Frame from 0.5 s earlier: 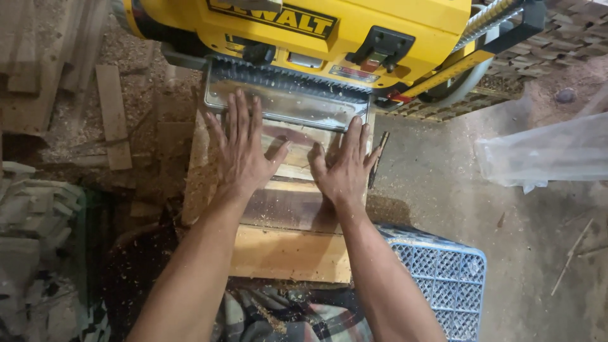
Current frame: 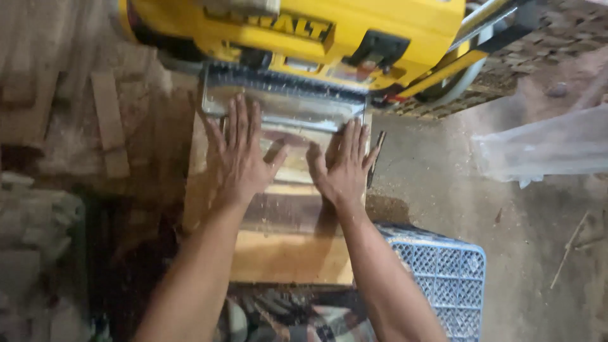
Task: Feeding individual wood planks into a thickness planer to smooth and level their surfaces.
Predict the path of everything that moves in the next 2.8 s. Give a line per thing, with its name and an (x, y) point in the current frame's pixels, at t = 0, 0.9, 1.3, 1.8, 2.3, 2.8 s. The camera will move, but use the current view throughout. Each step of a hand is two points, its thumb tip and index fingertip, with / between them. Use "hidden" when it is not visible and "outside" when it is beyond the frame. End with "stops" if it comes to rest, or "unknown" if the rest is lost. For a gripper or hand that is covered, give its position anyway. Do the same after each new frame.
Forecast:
pale wood plank with dark reddish patch: (291, 157) (295, 156) (294, 155) (295, 153) (290, 143) (290, 143)
left hand: (290, 147)/(256, 102) (306, 163)/(296, 125) (274, 168)/(269, 125) (270, 170)/(241, 129) (261, 230)/(239, 189) (329, 252)/(290, 216)
right hand: (316, 148)/(351, 121) (379, 148)/(413, 137) (339, 160)/(370, 144) (259, 234)/(250, 202) (308, 247)/(338, 225) (393, 267)/(411, 262)

